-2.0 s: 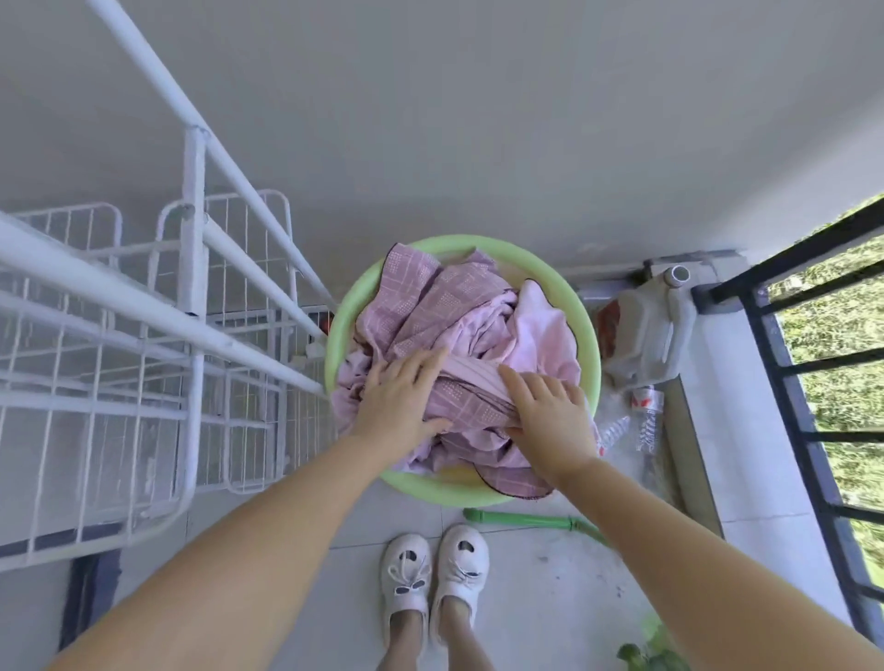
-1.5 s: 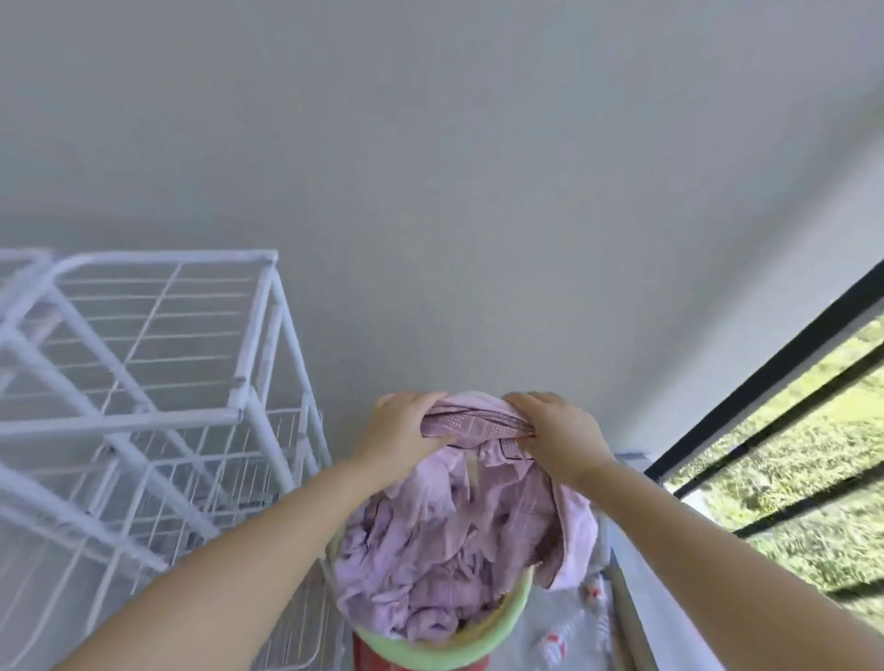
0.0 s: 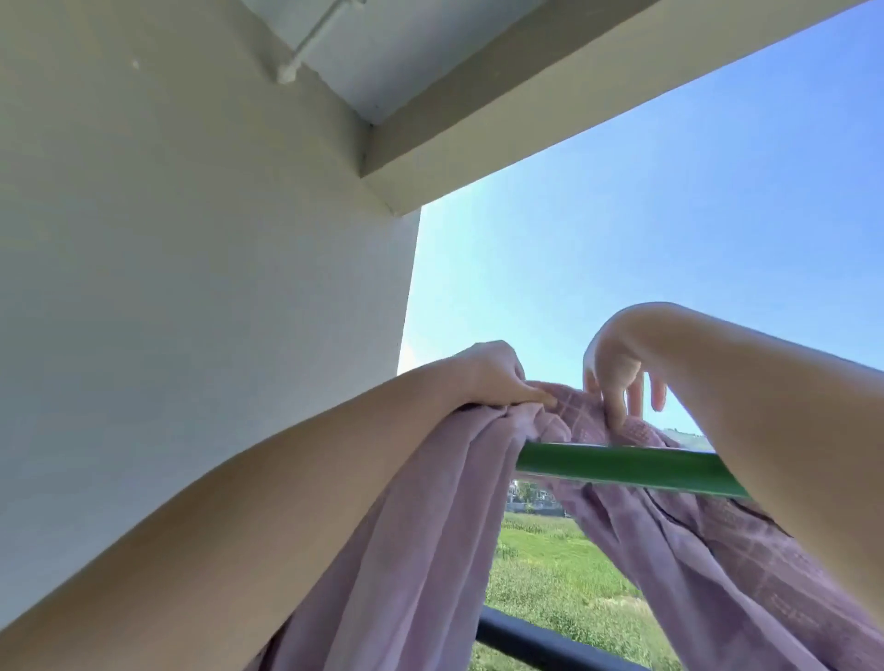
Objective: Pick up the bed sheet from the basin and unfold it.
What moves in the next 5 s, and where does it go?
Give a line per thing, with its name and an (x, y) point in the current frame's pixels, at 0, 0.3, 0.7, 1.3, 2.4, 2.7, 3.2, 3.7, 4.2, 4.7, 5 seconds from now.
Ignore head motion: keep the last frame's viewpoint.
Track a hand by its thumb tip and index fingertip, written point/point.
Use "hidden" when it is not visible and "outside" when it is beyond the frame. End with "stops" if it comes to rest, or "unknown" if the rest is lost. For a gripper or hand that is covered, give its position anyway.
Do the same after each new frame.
pink patterned bed sheet: (463, 512) (436, 609) outside (575, 562) outside outside outside hidden hidden hidden hidden
left hand: (555, 399)/(510, 411) (415, 452)/(379, 377) (380, 657)/(370, 659) (567, 321)/(558, 335) (509, 478)/(516, 483) (553, 371)/(549, 362) outside unknown
right hand: (623, 424)/(606, 413) (470, 409)/(427, 350) (437, 525)/(378, 475) (666, 313)/(675, 320) (574, 443)/(557, 442) (578, 398)/(564, 407) outside unknown

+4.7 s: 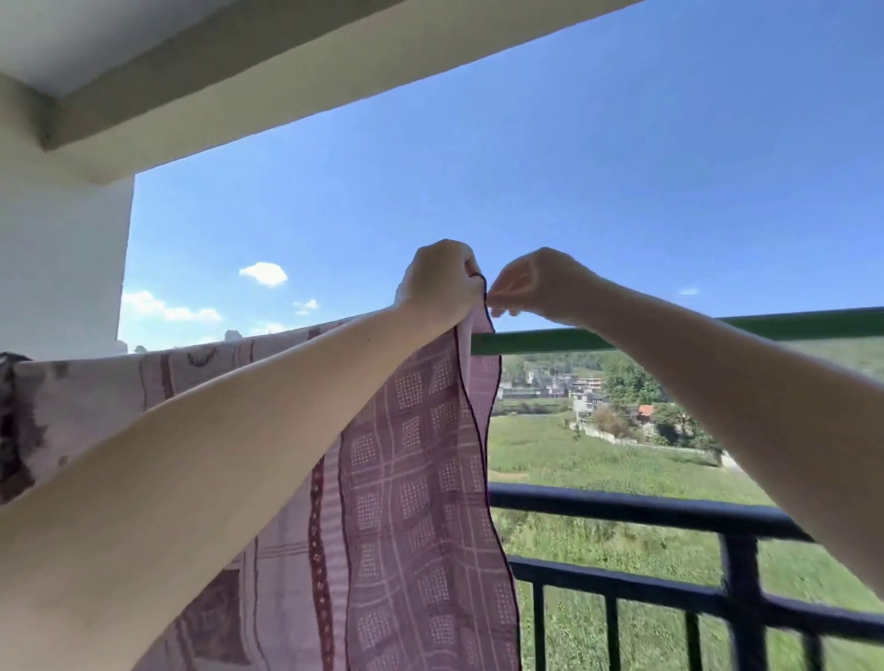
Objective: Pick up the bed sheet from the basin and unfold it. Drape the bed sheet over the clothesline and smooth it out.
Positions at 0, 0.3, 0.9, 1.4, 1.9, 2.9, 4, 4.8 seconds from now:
pink patterned bed sheet: (352, 505) (323, 652) outside outside outside outside (286, 549) (221, 466)
left hand: (472, 279)/(479, 285) (483, 294)/(475, 296) (714, 350)/(699, 356) outside outside outside (58, 447)/(88, 439) (191, 353)/(211, 333)
right hand: (486, 307)/(488, 307) (498, 290)/(494, 301) (836, 282)/(831, 273) outside outside outside (196, 399)/(193, 394) (246, 322)/(250, 339)

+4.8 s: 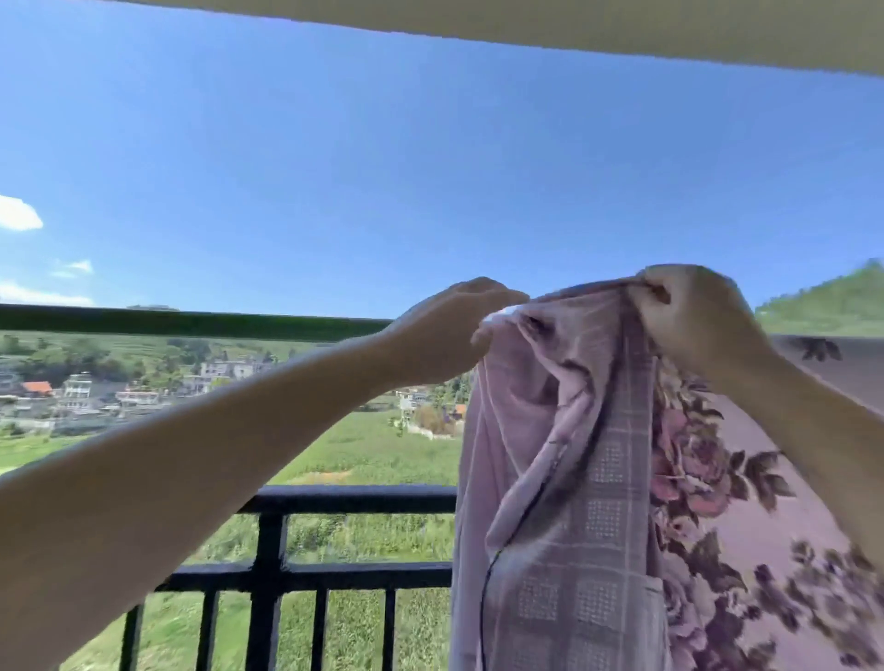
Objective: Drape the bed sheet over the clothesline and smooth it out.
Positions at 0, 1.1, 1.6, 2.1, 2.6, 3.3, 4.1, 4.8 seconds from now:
pink patterned bed sheet: (656, 498) (714, 518) (601, 472) (270, 509) outside outside outside outside
left hand: (491, 322)/(528, 293) (607, 291)/(607, 307) (442, 222)/(455, 230) (163, 217)/(162, 221) outside outside outside outside
right hand: (629, 286)/(634, 312) (645, 318)/(665, 335) (474, 268)/(495, 276) (217, 281)/(221, 288) outside outside outside outside

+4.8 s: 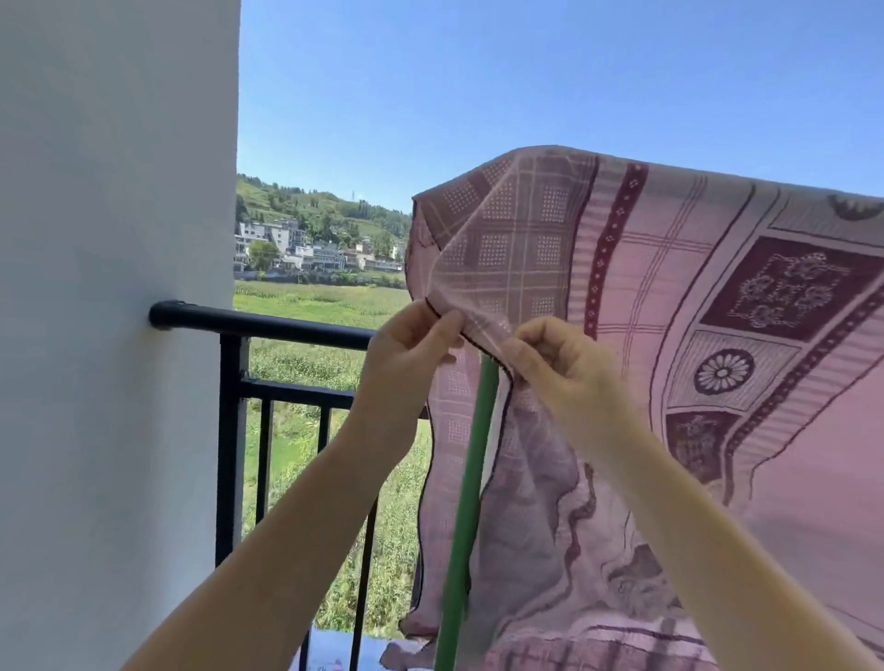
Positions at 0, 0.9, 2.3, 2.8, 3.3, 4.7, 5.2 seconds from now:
pink patterned bed sheet: (656, 408) (632, 423) (533, 425) (600, 403) (721, 412) stops
left hand: (459, 314)/(471, 316) (464, 432)/(461, 438) (340, 529)/(328, 570) (382, 534)/(375, 555) (723, 237)/(745, 193) outside outside
right hand: (497, 344)/(502, 355) (496, 535)/(509, 563) (388, 403)/(408, 429) (400, 460)/(391, 394) (762, 358)/(743, 312) outside outside

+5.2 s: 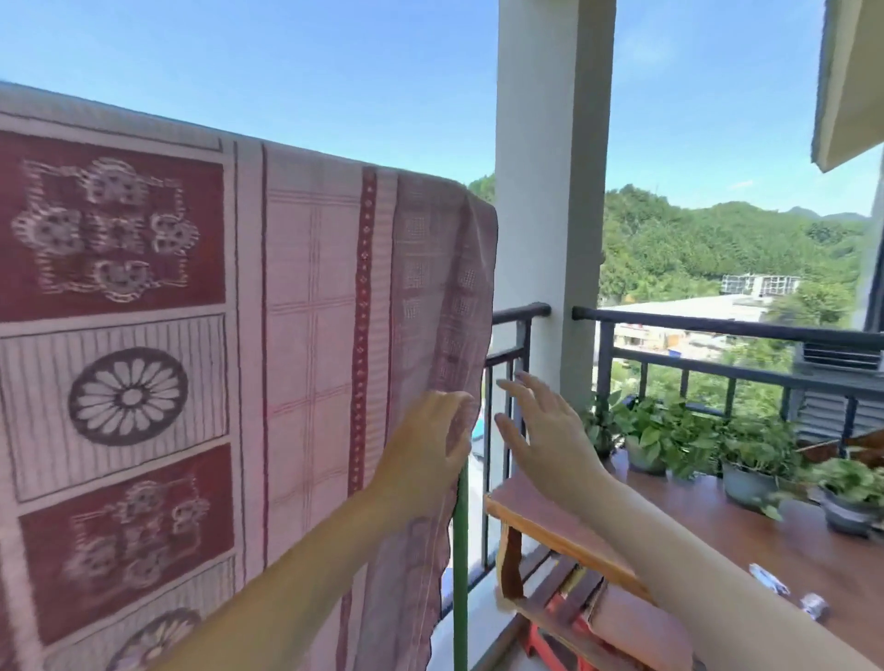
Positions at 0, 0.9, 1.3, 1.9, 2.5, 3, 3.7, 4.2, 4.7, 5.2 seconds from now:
pink patterned bed sheet: (235, 374) (484, 318) (452, 343) (473, 370) (486, 386) (517, 357) (502, 385) outside stops
left hand: (474, 423)/(477, 388) (483, 343)/(494, 353) (482, 423)/(508, 412) (509, 418)/(501, 428) (535, 395)/(542, 397) (531, 404)/(535, 413) (521, 398)/(513, 404) (529, 426)/(525, 415) outside unknown
right hand: (501, 413)/(499, 377) (488, 321)/(457, 307) (429, 338)/(446, 352) (452, 371)/(455, 381) (467, 452)/(480, 454) (510, 400)/(481, 354) (482, 329)/(478, 346) (564, 334)/(556, 313) (448, 600)/(402, 578) unknown

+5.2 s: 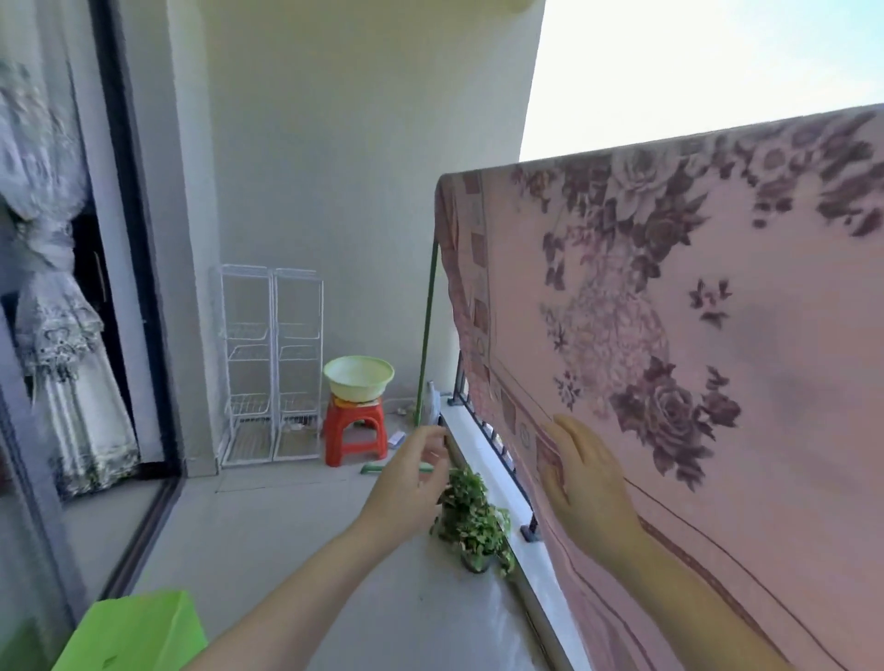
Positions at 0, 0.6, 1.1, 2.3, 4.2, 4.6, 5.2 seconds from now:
pink patterned bed sheet: (663, 346) (663, 346) (663, 346) (435, 227) (416, 219) (419, 222) (426, 233)
left hand: (447, 454)/(453, 427) (368, 292)/(373, 282) (391, 260)/(395, 252) (440, 213)/(438, 214) (415, 192)/(433, 193) (438, 175)/(432, 179) (426, 218)/(433, 208)
right hand: (545, 458)/(543, 430) (408, 297)/(413, 287) (415, 261)/(420, 250) (428, 210)/(426, 215) (411, 227)/(417, 219) (423, 215)/(429, 210) (408, 246)/(422, 244)

